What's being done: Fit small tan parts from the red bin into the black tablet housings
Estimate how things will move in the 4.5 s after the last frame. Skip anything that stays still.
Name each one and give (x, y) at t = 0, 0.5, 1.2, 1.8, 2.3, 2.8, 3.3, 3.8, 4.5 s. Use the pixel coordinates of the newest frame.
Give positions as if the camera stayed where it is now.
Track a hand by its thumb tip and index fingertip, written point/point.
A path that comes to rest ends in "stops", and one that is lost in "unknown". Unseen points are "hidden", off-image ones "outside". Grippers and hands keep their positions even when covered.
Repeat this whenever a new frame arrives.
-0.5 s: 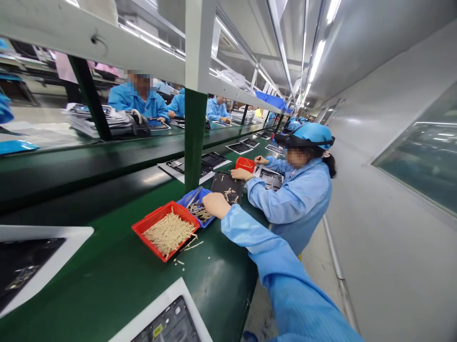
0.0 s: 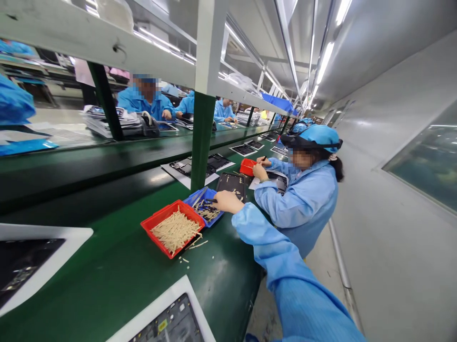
black tweezers: hidden hidden (185, 226) (190, 225) (196, 219) (196, 220) (201, 214) (195, 224) (187, 238)
strip of small tan parts: hidden hidden hidden hidden (178, 221) (182, 221) (181, 219) (181, 229) (177, 238)
right hand: (212, 204)/(215, 203) (205, 203)/(208, 206) (165, 246)/(172, 241) (173, 236)/(178, 242) (181, 226)/(186, 231) (182, 224)/(180, 226) (182, 221)/(186, 222) unknown

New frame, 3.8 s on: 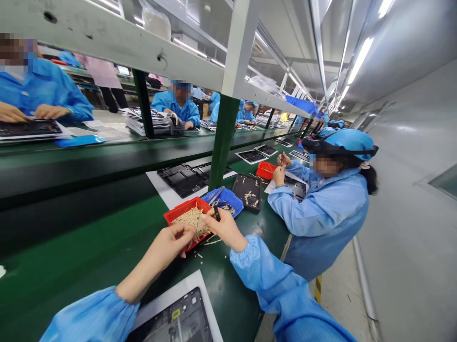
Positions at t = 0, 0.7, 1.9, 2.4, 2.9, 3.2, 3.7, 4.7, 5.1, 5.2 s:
black tweezers: (211, 221) (203, 234) (170, 303) (168, 300) (151, 335) (122, 335) (119, 339) outside (148, 323) (151, 322)
black tablet housing: (177, 323) (177, 323) outside outside outside outside outside stops
white protective sheet: (187, 282) (187, 282) (110, 341) outside outside outside outside stops
strip of small tan parts: (198, 224) (194, 232) (169, 256) stops
left hand: (203, 228)/(194, 240) (198, 228)/(193, 236) outside outside outside outside outside outside outside outside

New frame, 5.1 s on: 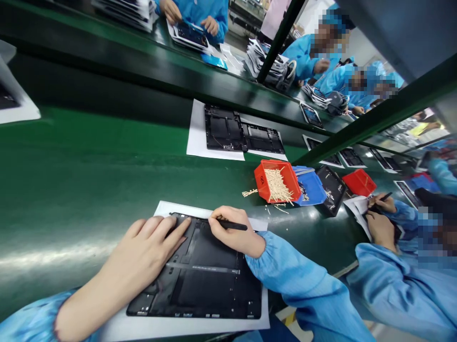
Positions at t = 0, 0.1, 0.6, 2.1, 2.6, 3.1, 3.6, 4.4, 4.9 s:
black tweezers: (231, 225) (233, 226) (229, 223) (226, 227) (223, 235) (234, 223) (234, 221) (233, 224) (238, 231)
left hand: (166, 238)/(187, 220) (166, 241)/(189, 224) (168, 244)/(191, 226) (177, 239)/(196, 221) (182, 239)/(196, 221) (185, 238)/(200, 221) (184, 238)/(199, 220) (186, 236)/(203, 220) (188, 236)/(199, 218)
right hand: (209, 220)/(210, 226) (211, 221)/(212, 226) (208, 220)/(205, 224) (208, 221)/(203, 225) (207, 227)/(201, 230) (212, 220)/(213, 226) (213, 219)/(209, 222) (214, 219)/(211, 223) (217, 223)/(215, 229)

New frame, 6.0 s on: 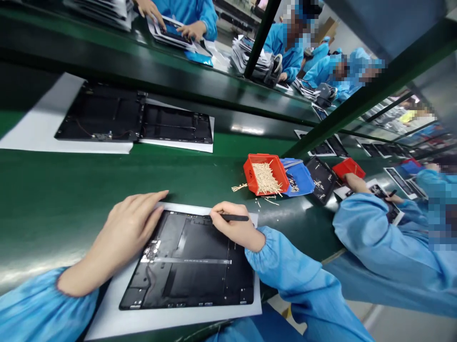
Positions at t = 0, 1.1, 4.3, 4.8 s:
black tweezers: (233, 218) (210, 229) (245, 220) (245, 218)
black tablet housing: hidden hidden (213, 262) (201, 269)
left hand: (164, 210)/(168, 194) (180, 216)/(184, 217) (178, 197)/(177, 193) (171, 202)/(161, 210)
right hand: (210, 214)/(209, 220) (190, 226)/(188, 228) (250, 217)/(243, 213) (246, 216)/(241, 217)

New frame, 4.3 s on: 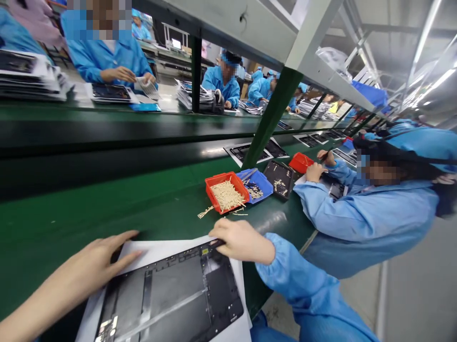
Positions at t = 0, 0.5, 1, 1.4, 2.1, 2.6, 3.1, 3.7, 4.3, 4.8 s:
black tweezers: (217, 243) (221, 241) (220, 248) (229, 229) (218, 216) (228, 207) (232, 205) (236, 204) (237, 203) (244, 197)
black tablet housing: (171, 302) (163, 316) (168, 322) (193, 287) stops
white protective sheet: (170, 248) (170, 252) (167, 260) (196, 244) stops
small tan strip: hidden hidden hidden hidden hidden (214, 215) (224, 204) (225, 203) (230, 199) (232, 197)
left hand: (140, 248)/(142, 243) (131, 257)/(124, 270) (115, 284)/(114, 290) (185, 225)/(187, 226) (201, 217)/(197, 222) (201, 218)/(196, 218) (227, 202)/(218, 203) (225, 201)/(225, 203) (233, 197)/(231, 200) unknown
right hand: (221, 239)/(214, 237) (222, 238)/(218, 241) (223, 241)/(219, 247) (222, 221)/(218, 223) (205, 218)/(205, 215) (211, 210)/(216, 217) unknown

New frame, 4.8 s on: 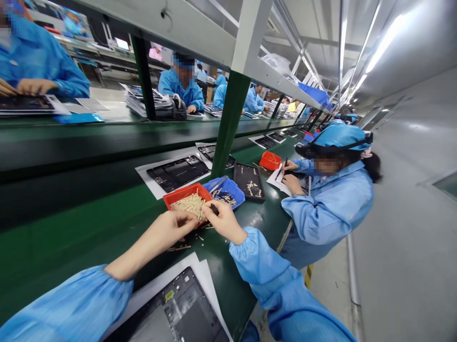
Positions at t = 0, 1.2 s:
right hand: (200, 207)/(203, 217) (204, 205)/(194, 220)

